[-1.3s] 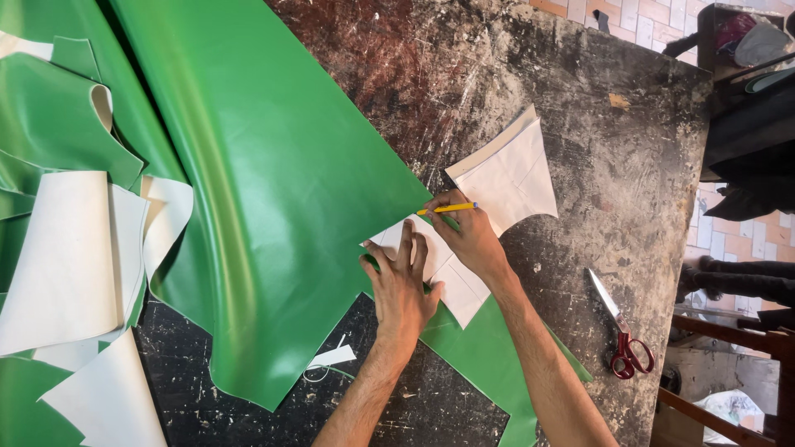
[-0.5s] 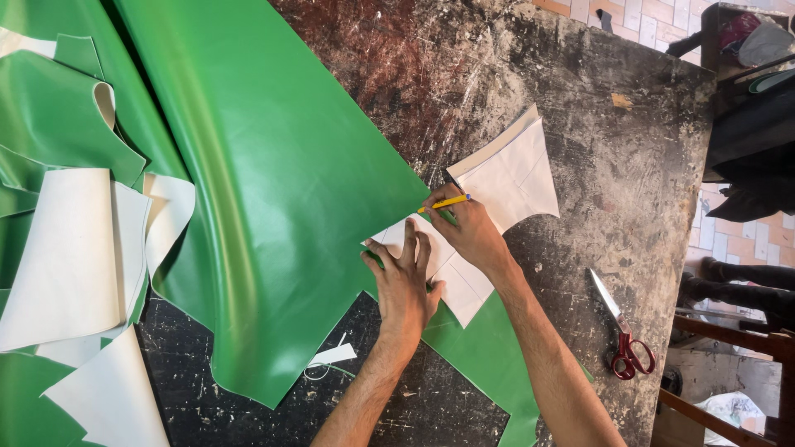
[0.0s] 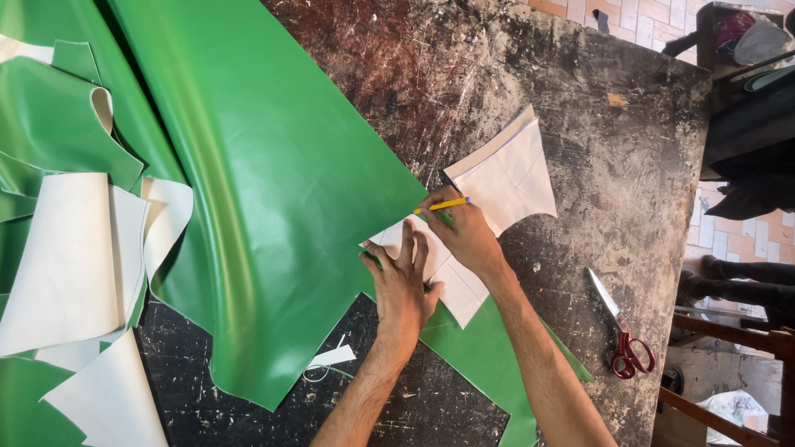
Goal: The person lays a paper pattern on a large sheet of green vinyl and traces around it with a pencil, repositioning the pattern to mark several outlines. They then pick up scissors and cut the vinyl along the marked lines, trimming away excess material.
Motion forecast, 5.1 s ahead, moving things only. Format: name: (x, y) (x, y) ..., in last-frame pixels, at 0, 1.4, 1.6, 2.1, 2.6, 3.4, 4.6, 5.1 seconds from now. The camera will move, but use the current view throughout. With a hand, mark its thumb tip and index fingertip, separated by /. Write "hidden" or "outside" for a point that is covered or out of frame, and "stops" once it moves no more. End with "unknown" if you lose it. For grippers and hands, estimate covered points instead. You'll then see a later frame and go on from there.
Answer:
yellow pencil: (442, 205) (513, 278) (519, 288) (530, 304) (518, 308) (513, 305) (483, 346) (486, 348)
left hand: (438, 283)/(413, 230) (433, 281)/(415, 227) (433, 280)/(414, 227) (433, 278)/(414, 226) (431, 280)/(413, 227) (439, 283)/(482, 276) (442, 280)/(478, 275) (442, 276)/(471, 276)
right hand: (424, 215)/(427, 207) (496, 279)/(499, 272) (504, 288)/(508, 280) (509, 296)/(519, 290) (499, 298)/(509, 293) (501, 296)/(500, 291) (469, 341)/(473, 335) (467, 341)/(478, 334)

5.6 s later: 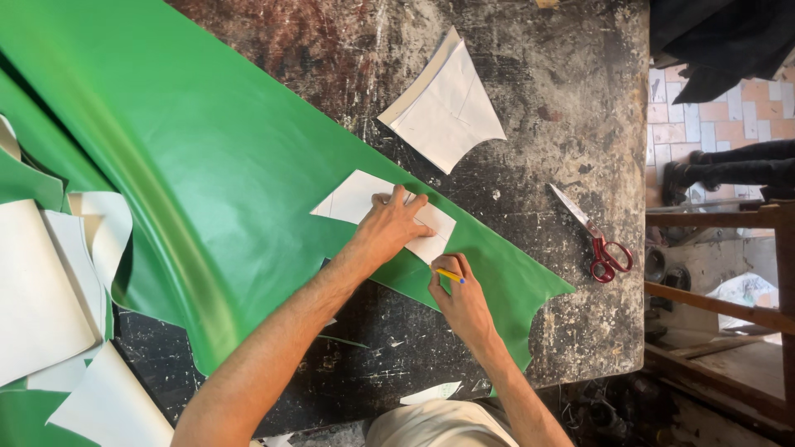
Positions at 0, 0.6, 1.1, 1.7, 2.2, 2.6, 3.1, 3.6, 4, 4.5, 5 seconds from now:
yellow pencil: (450, 276) (390, 254) (362, 241) (343, 227) (342, 226) (468, 336) (583, 354) (605, 345) (568, 308) (535, 296) (571, 348)
curved paper pattern strip: (385, 211) (392, 206) (415, 217) (419, 223) (417, 222) (390, 209) (368, 189) (354, 179) (351, 181) (415, 126) outside
left hand: (406, 230)/(429, 230) (400, 221)/(424, 220) (404, 215)/(431, 215) (394, 226)/(430, 216) (390, 228)/(429, 216) (382, 217)/(405, 169) (349, 195)/(309, 142) (292, 166)/(274, 155) (282, 187)/(253, 168) (375, 80)/(354, 46) outside
right hand: (431, 277)/(437, 267) (392, 253)/(390, 240) (375, 246)/(370, 231) (349, 232)/(339, 212) (340, 230)/(334, 212) (446, 322)/(446, 309) (529, 326)/(538, 319) (546, 308)/(559, 299) (530, 294)/(526, 291) (496, 280)/(486, 284) (541, 346)/(537, 339)

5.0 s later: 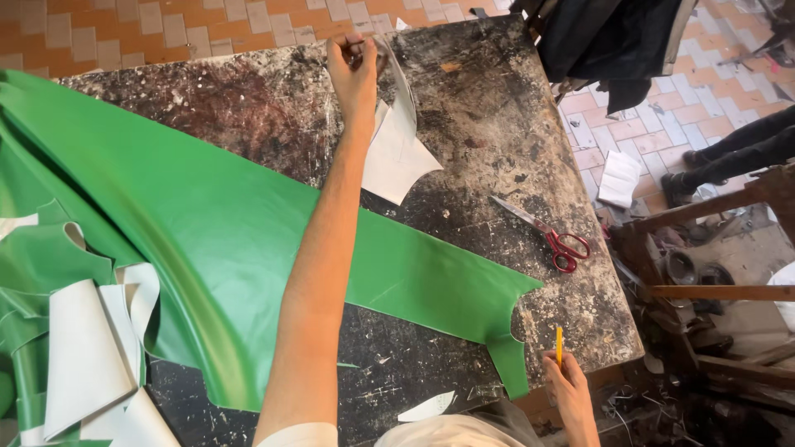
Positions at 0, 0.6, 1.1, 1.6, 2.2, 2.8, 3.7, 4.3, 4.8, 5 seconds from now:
yellow pencil: (559, 346) (543, 236) (498, 209) stops
curved paper pattern strip: (400, 81) (413, 121) stops
red-handled scissors: (544, 231) (544, 231) (514, 238) (527, 250) (563, 290) (556, 310) (535, 311) (529, 310) stops
large green vinyl sheet: (230, 233) (230, 233) (230, 233) (230, 233) (230, 233) (230, 233) (271, 288) (272, 294) stops
left hand: (370, 36)/(360, 29) (422, 323)/(416, 313) outside unknown
right hand: (548, 360)/(543, 355) (543, 253)/(539, 232) (504, 233)/(506, 217) (517, 274)/(525, 248) (574, 307)/(579, 296) (559, 306)/(572, 314) (533, 323)/(545, 317) (527, 319)/(540, 314) (517, 319)/(532, 314) (519, 321)/(534, 316)

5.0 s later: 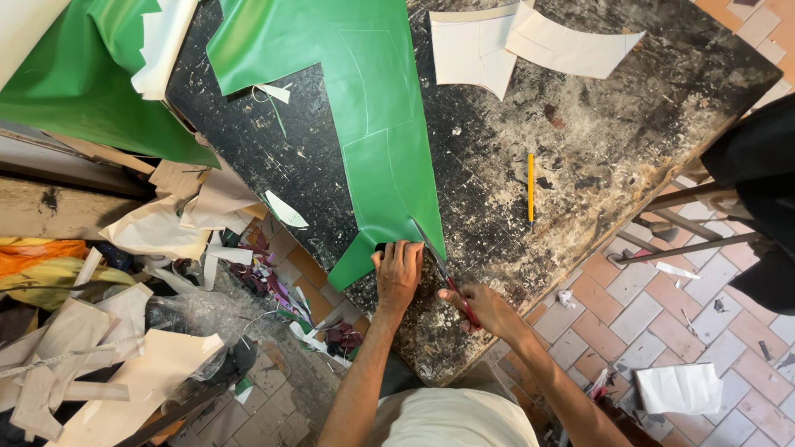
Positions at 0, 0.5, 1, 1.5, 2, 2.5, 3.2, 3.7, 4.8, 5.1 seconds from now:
red-handled scissors: (447, 277) (439, 264) (433, 254) (425, 241) (423, 231) (424, 219) (418, 208) (413, 203) (516, 275) (518, 251)
large green vinyl sheet: (335, 52) (332, 49) (328, 49) (324, 45) (326, 43) (315, 41) (314, 38) (316, 35) (354, 102) (354, 102)
left hand: (419, 249)/(417, 245) (419, 249)/(415, 244) (418, 251)/(413, 247) (411, 252)/(410, 251) (410, 258)/(413, 259) (411, 260)/(415, 261) (405, 262)/(409, 263) (403, 262)/(408, 263) (396, 265)/(385, 251) (410, 265)/(399, 254)
right hand: (445, 293)/(462, 312) (437, 279)/(451, 299) (431, 266)/(443, 288) (428, 252)/(429, 278) (422, 240)/(425, 270) (419, 228)/(426, 256) (413, 214)/(417, 242) (408, 205)/(412, 232) (534, 281)/(540, 298) (530, 257)/(540, 265)

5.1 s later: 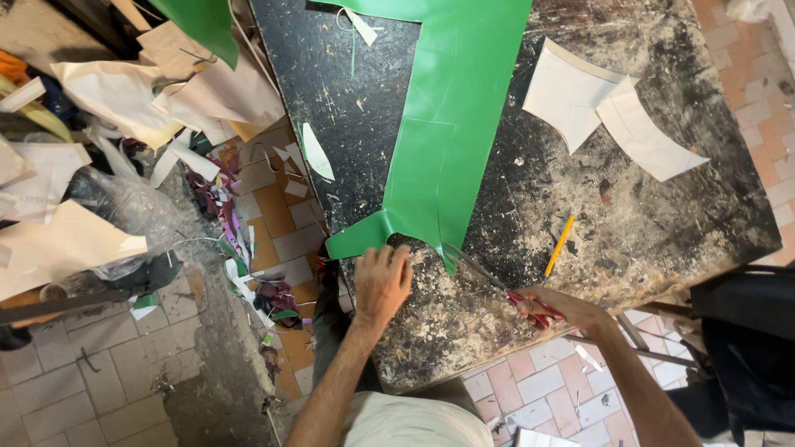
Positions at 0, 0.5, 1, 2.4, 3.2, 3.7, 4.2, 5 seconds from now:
red-handled scissors: (509, 293) (479, 273) (473, 265) (462, 263) (453, 256) (444, 246) (440, 262) (416, 297)
large green vinyl sheet: (453, 81) (458, 74) (457, 70) (455, 72) (455, 68) (455, 63) (460, 48) (460, 48)
left hand: (409, 262)/(405, 247) (426, 261)/(421, 251) (433, 265)/(428, 253) (439, 271)/(432, 260) (440, 272)/(435, 261) (448, 265)/(442, 254) (394, 262)/(389, 259) (398, 233)/(401, 222)
right hand: (521, 304)/(520, 313) (484, 291)/(496, 297) (485, 280)/(496, 287) (471, 278)/(490, 288) (464, 271)/(483, 280) (453, 259)/(474, 268) (447, 274)/(458, 292) (420, 313)/(412, 337)

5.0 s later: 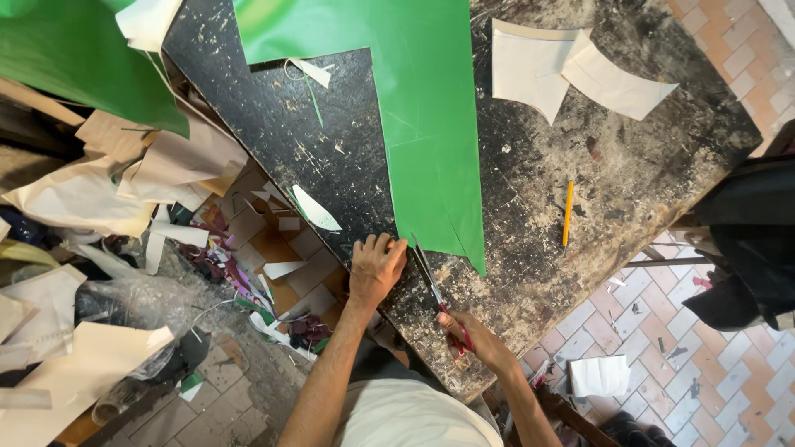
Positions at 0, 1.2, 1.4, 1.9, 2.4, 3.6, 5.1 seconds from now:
red-handled scissors: (439, 300) (433, 287) (428, 274) (424, 263) (417, 247) (406, 208) (356, 226)
large green vinyl sheet: (397, 56) (395, 43) (393, 44) (393, 40) (389, 33) (380, 7) outside
left hand: (402, 250)/(402, 240) (405, 249)/(406, 239) (405, 254)/(405, 241) (405, 253)/(401, 244) (400, 251)/(396, 249) (396, 244)/(390, 245) (391, 188)/(411, 179)
right hand: (448, 315)/(447, 337) (433, 299)/(441, 323) (427, 289)/(434, 312) (426, 271)/(432, 299) (417, 256)/(421, 285) (401, 212)/(406, 241) (343, 225)/(319, 229)

